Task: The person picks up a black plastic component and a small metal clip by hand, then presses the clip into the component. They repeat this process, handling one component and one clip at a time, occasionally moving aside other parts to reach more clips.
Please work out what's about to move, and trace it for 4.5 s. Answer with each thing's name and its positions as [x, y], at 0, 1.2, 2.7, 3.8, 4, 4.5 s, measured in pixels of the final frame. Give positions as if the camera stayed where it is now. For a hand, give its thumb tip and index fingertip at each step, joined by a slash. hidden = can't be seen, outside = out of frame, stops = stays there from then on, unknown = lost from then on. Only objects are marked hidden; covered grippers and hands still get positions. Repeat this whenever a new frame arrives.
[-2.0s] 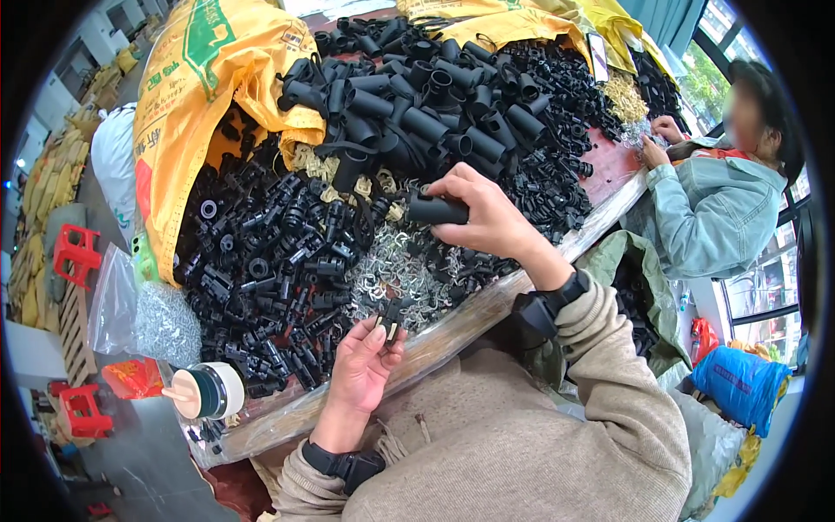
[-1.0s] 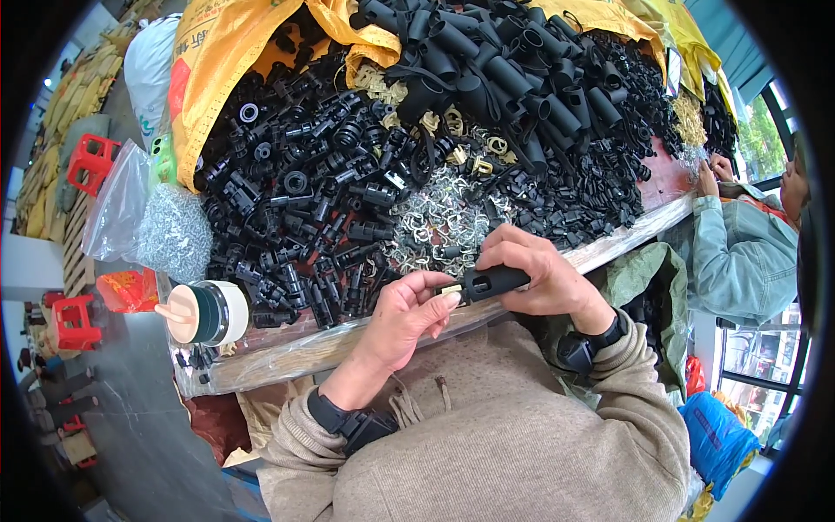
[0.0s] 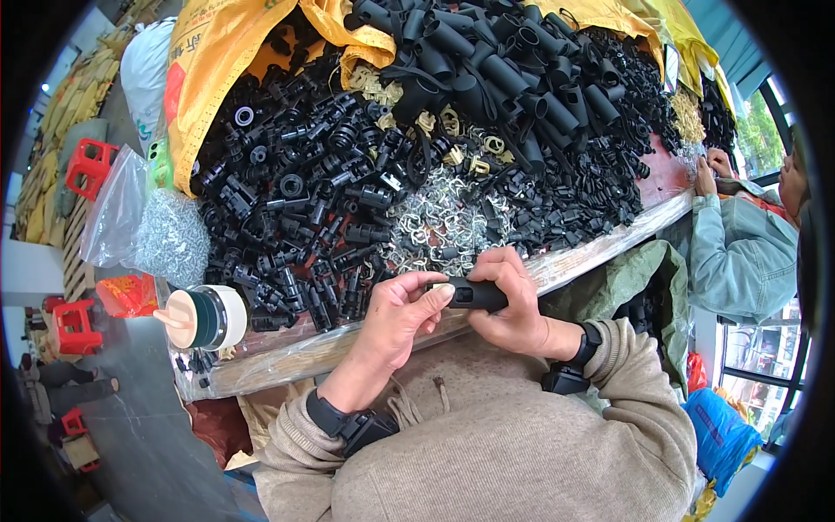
black plastic tube sleeve: [478, 295] [511, 284] hidden hidden hidden hidden
left hand: [447, 290]/[449, 278] [424, 259]/[447, 264] [378, 276]/[414, 237] [431, 283]/[429, 275] [426, 275]/[425, 274] [422, 265]/[422, 271]
right hand: [480, 304]/[474, 275] [516, 302]/[494, 265] [436, 291]/[436, 281] [439, 272]/[439, 280] [437, 275]/[435, 281] [428, 281]/[434, 274]

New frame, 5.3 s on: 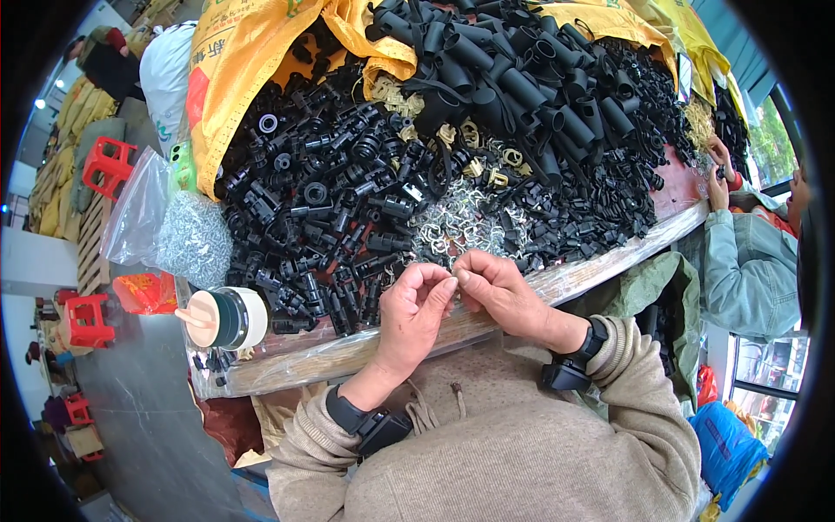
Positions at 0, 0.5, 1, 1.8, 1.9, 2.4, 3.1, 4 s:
black plastic component: [389, 243] [389, 243] [372, 253] [333, 327] [337, 347] [374, 392] [377, 341] [404, 332]
small metal clip: [453, 274] [426, 280] [366, 289] hidden hidden hidden hidden hidden
left hand: [451, 281]/[449, 282] [422, 286]/[420, 287] [367, 299]/[365, 293] [253, 376]/[260, 372] [248, 381]/[252, 377] [331, 394]/[325, 385] [346, 322]/[357, 324] [373, 313]/[380, 317]
right hand: [458, 274]/[459, 286] [444, 273]/[447, 279] [394, 272]/[396, 262] [340, 373]/[335, 368] [350, 399]/[341, 397] [375, 450]/[373, 445] [385, 377]/[366, 373] [401, 358]/[391, 355]

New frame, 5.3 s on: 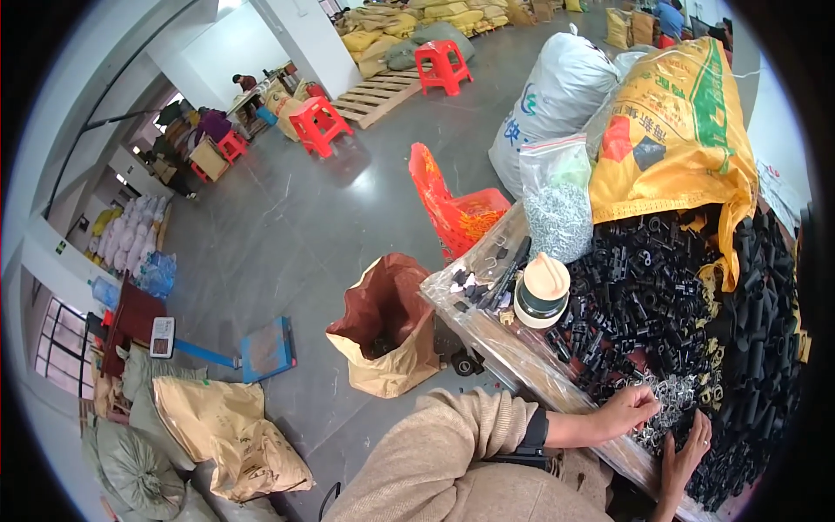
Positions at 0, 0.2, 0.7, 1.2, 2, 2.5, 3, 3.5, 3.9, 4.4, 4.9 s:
black plastic component: hidden hidden hidden hidden hidden [653, 385] [650, 361] [652, 374] [658, 392] [657, 394] [656, 377]
left hand: [661, 402]/[651, 411] [666, 411]/[655, 421] [671, 396]/[661, 405] [633, 369]/[624, 373] [625, 363]/[626, 355] [643, 388]/[656, 375] [656, 371]/[651, 363] [647, 368]/[655, 373] [651, 387]/[656, 392] [654, 397]/[656, 397] [649, 378]/[653, 379]
right hand: [676, 442]/[701, 413] [680, 444]/[705, 418] [665, 413]/[673, 404] [630, 383]/[634, 376] [657, 388]/[661, 384] [678, 405]/[683, 403] [664, 405]/[669, 402] [652, 391]/[657, 387] [653, 402]/[659, 397] [654, 405]/[659, 402] [672, 367]/[676, 365]

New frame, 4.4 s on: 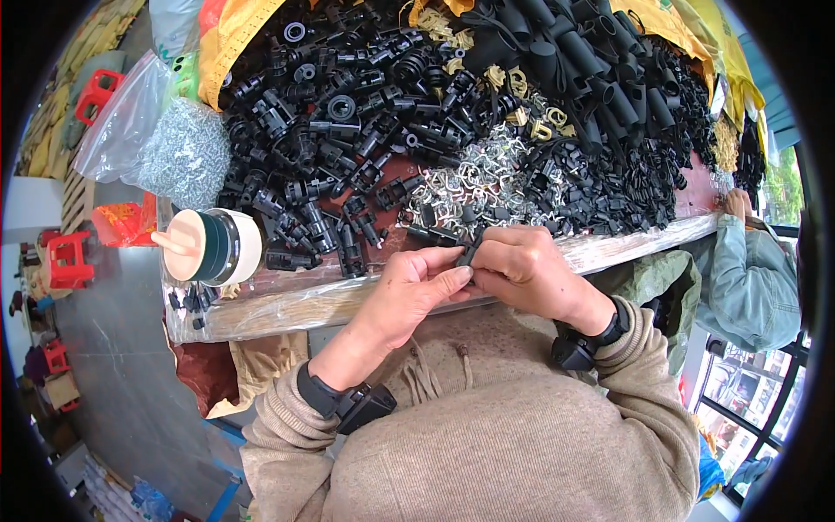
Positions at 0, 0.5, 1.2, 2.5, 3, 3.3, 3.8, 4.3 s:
black plastic component: [470, 253] [435, 242] [445, 230] [445, 205] [489, 207] [490, 218] [473, 224] [489, 228]
small metal clip: hidden hidden [477, 206] [477, 210] [512, 224] hidden hidden hidden
left hand: [466, 269]/[475, 251] [419, 262]/[435, 245] [426, 249]/[446, 232] [427, 230]/[446, 204] [467, 230]/[484, 213] [472, 234]/[488, 223] [459, 243]/[475, 232] [477, 244]/[490, 233]
right hand: [478, 274]/[484, 268] [462, 184]/[466, 176] [491, 200]/[482, 197] [479, 219]/[486, 215] [518, 220]/[524, 222] [513, 238]/[520, 233] [500, 248]/[497, 239] [514, 257]/[512, 246]

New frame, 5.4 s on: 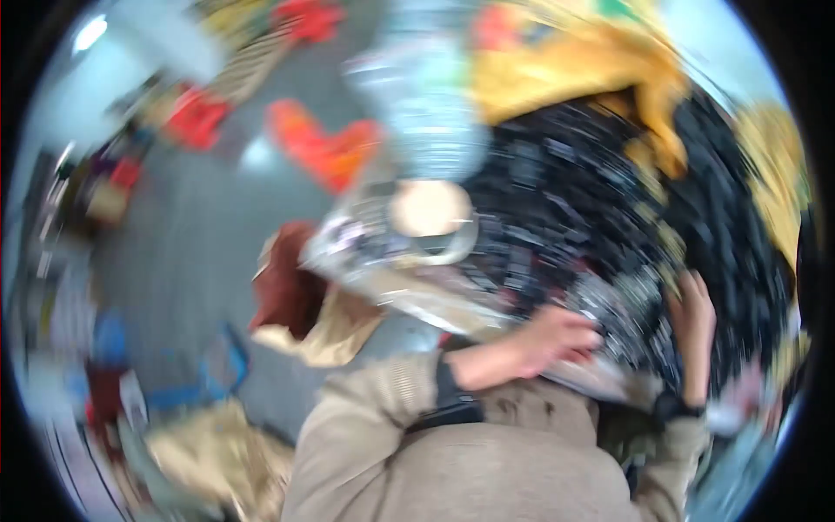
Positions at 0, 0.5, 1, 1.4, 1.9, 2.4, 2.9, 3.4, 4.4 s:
black plastic component: hidden hidden hidden [561, 243] [596, 241] [574, 240] [572, 251] [586, 256] [585, 254]
beige plastic insert: hidden hidden hidden [635, 252] [652, 261] [589, 264] [580, 263] [605, 268] [583, 264]
left hand: [597, 340]/[602, 341] [585, 417]/[581, 410] [444, 309]/[458, 295] [552, 256]/[558, 248] [588, 248]/[593, 246] [564, 249]/[576, 245] [559, 262]/[569, 252] [580, 268]/[585, 257] [580, 258]/[586, 259]
right hand: [680, 302]/[688, 288] [688, 369]/[691, 359] [575, 287]/[578, 287] [640, 250]/[644, 243] [655, 270]/[658, 263] [588, 273]/[590, 266] [579, 258]/[574, 262] [615, 265]/[615, 266] [647, 264]/[651, 253]

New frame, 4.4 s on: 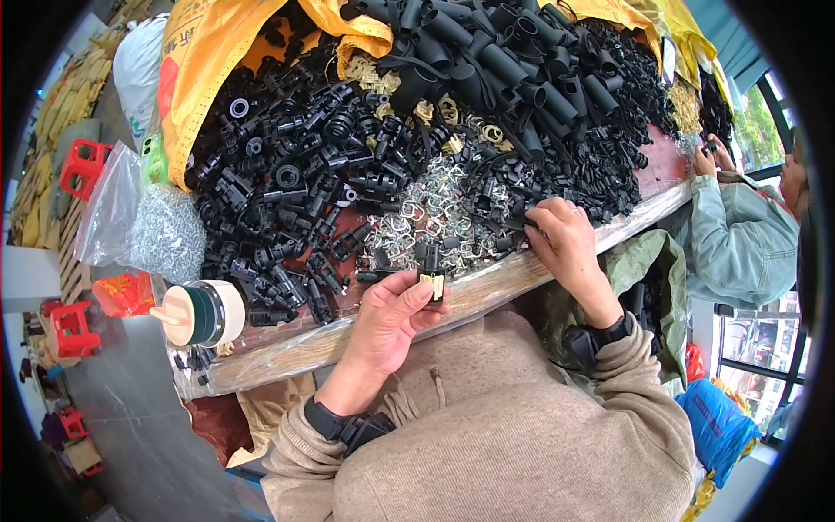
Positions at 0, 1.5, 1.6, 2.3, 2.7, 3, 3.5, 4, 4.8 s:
black plastic component: [429, 274] [442, 275] [443, 273] [406, 290] [405, 312] [428, 298] hidden hidden hidden
beige plastic insert: [432, 287] [436, 289] [437, 287] [398, 305] [400, 313] [425, 296] hidden hidden hidden
black plastic tube sleeve: [531, 141] [531, 141] [531, 141] [499, 215] [445, 296] [472, 291] [443, 290] [419, 334] [510, 289]
left hand: [422, 285]/[435, 277] [433, 290]/[449, 282] [432, 289]/[449, 282] [387, 305]/[400, 284] [397, 318]/[410, 297] [427, 300]/[433, 277] [418, 296]/[406, 264] [401, 333]/[382, 275] [491, 301]/[476, 254]
right hand: [532, 228]/[531, 215] [492, 245]/[489, 225] [508, 218]/[507, 199] [522, 226]/[496, 195] [479, 299]/[445, 297] [493, 293]/[467, 287] [468, 311]/[445, 264] [442, 396]/[360, 315] [530, 309]/[479, 252]

